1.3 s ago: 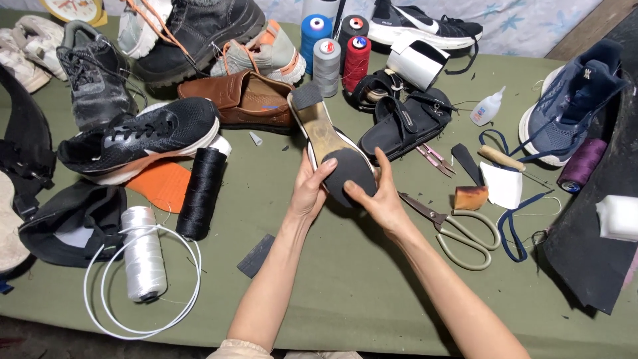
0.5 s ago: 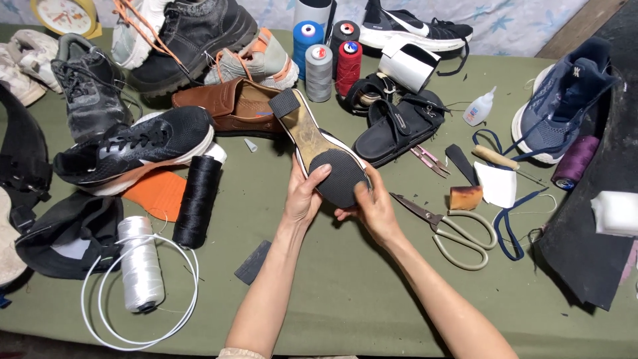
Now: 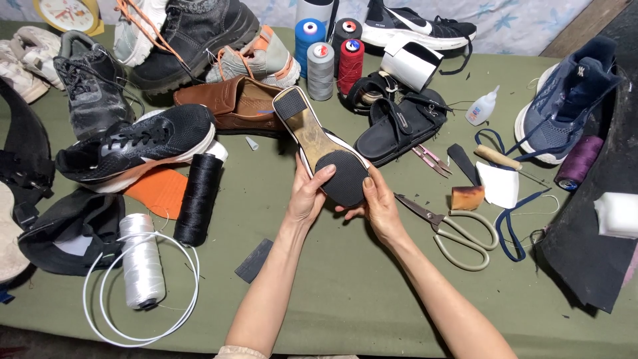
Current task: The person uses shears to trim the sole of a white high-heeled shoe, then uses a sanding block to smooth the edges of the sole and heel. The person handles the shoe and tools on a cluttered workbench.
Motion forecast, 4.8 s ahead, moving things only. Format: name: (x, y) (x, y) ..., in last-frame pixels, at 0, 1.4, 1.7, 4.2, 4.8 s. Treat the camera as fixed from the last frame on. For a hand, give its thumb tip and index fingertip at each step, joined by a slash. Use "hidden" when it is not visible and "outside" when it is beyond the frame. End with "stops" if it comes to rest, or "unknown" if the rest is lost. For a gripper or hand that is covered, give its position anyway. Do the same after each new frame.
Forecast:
white high-heeled sandal: (321, 149) (322, 148) (306, 144) (336, 187) (336, 187)
left hand: (332, 168)/(313, 143) (316, 159)/(310, 142) (320, 160)/(303, 136) outside outside
right hand: (367, 179)/(362, 159) (349, 194)/(365, 161) (366, 192)/(380, 167) (478, 146)/(478, 145) (416, 131)/(410, 126)

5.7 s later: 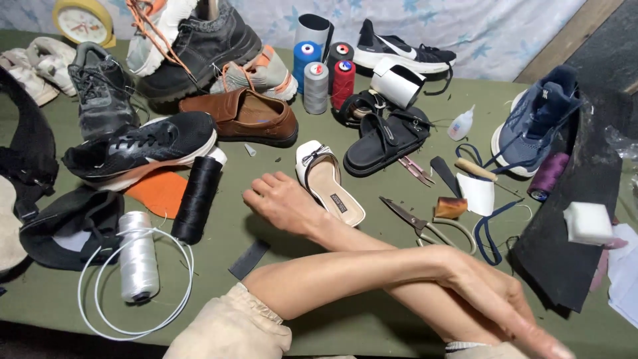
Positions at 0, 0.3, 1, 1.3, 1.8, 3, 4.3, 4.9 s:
white high-heeled sandal: (328, 183) (328, 183) (328, 183) (328, 183) (331, 172) (355, 172) (364, 177) (341, 167)
left hand: (540, 341)/(522, 354) (515, 358)/outside outside (522, 321)/(496, 312) (266, 120)/(273, 138) (343, 143)/(340, 114) (321, 143)/(350, 135) (332, 161)/(360, 156)
right hand: (260, 199)/(256, 200) (230, 251)/(231, 246) (281, 197)/(287, 169) (303, 204)/(325, 149) (326, 204)/(344, 156) (360, 160)/(353, 168) (374, 159)/(363, 165) (448, 211)/(460, 193)

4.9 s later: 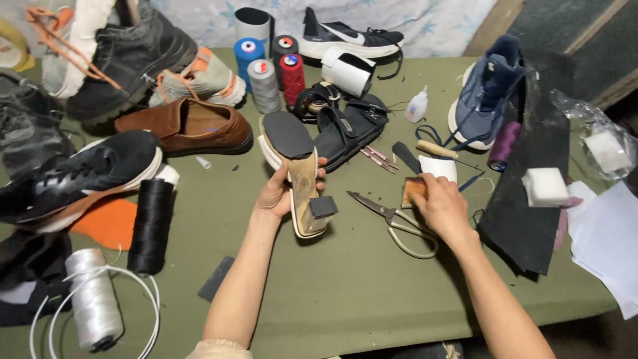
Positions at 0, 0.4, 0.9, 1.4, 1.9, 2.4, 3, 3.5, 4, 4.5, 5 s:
white high-heeled sandal: (296, 172) (309, 183) (301, 176) (318, 187) (323, 190) (321, 181) (327, 180) (319, 175) (314, 167) (307, 166) (314, 165)
orange sanding block: (413, 191) (348, 137) (333, 142) (310, 154) (314, 165) (318, 118) (336, 128) (382, 98) (345, 116) (339, 125) (344, 180)
left hand: (288, 166)/(317, 155) (282, 156)/(336, 171) (266, 149)/(323, 160) (306, 151)/(328, 158) (326, 179)/(325, 156) (316, 180)/(309, 150) (321, 179)/(322, 154) (309, 170)/(306, 153) (308, 171)/(301, 149) stops
right hand: (413, 198)/(421, 178) (345, 143)/(341, 124) (340, 148)/(329, 125) (318, 168)/(298, 163) (320, 182)/(306, 170) (321, 130)/(306, 126) (341, 139)/(323, 144) (372, 117)/(365, 112) (352, 124)/(338, 126) (342, 141)/(334, 141) (371, 157)/(375, 160)

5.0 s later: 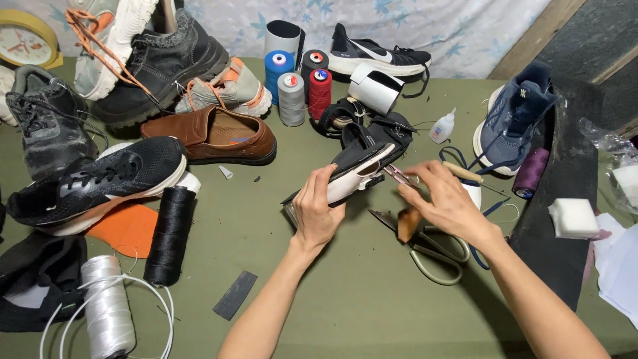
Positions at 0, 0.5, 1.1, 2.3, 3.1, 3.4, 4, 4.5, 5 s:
white high-heeled sandal: (346, 184) (350, 188) (352, 194) (349, 196) (354, 193) (354, 192) (352, 194) stops
left hand: (338, 189)/(336, 168) (343, 192)/(343, 166) (349, 193)/(359, 169) (349, 191)/(358, 173) (348, 193)/(353, 170) stops
right hand: (406, 181)/(408, 183) (381, 167)/(372, 155) (380, 176)/(368, 161) (355, 150)/(372, 169) (414, 129)/(380, 162) (407, 124)/(377, 160) (404, 125)/(374, 161) (369, 129)/(367, 163) (377, 128)/(365, 160)

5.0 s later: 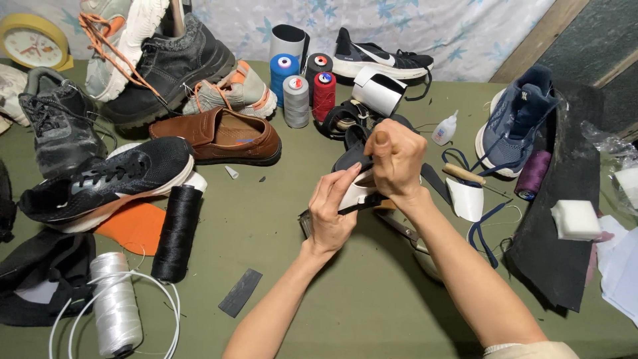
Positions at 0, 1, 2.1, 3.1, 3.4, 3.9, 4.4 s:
left hand: (351, 190)/(357, 166) (354, 190)/(339, 168) (352, 187)/(349, 167) (357, 193)/(355, 164) (345, 186)/(337, 154) (340, 185)/(316, 150) (332, 185)/(330, 159)
right hand: (382, 127)/(370, 159) (343, 143)/(364, 161) (339, 143)/(362, 167) (400, 131)/(378, 162) (367, 133)/(358, 149) (366, 150)/(360, 152) (370, 145)/(360, 150)

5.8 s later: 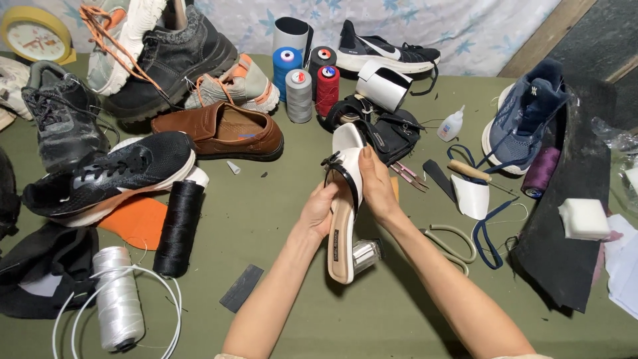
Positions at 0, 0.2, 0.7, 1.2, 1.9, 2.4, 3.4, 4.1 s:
white high-heeled sandal: (346, 199) (346, 199) (333, 189) (332, 192) (333, 202) (345, 211) (353, 211) (357, 208)
orange sanding block: (394, 187) (394, 187) (390, 190) (359, 171) (379, 183) (385, 162) (371, 166) (362, 155)
left hand: (346, 182)/(349, 176) (343, 183)/(347, 177) (337, 166)/(338, 167) (336, 174)/(332, 167) (341, 184)/(347, 177) (357, 200)/(359, 177) (334, 169)/(349, 169) (340, 164)/(365, 170)
right hand: (366, 155)/(349, 148) (366, 148)/(342, 145) (378, 203)/(392, 182) (366, 188)/(360, 162) (381, 194)/(370, 179) (393, 167)/(375, 154) (388, 172)/(374, 150) (374, 166)/(360, 145)

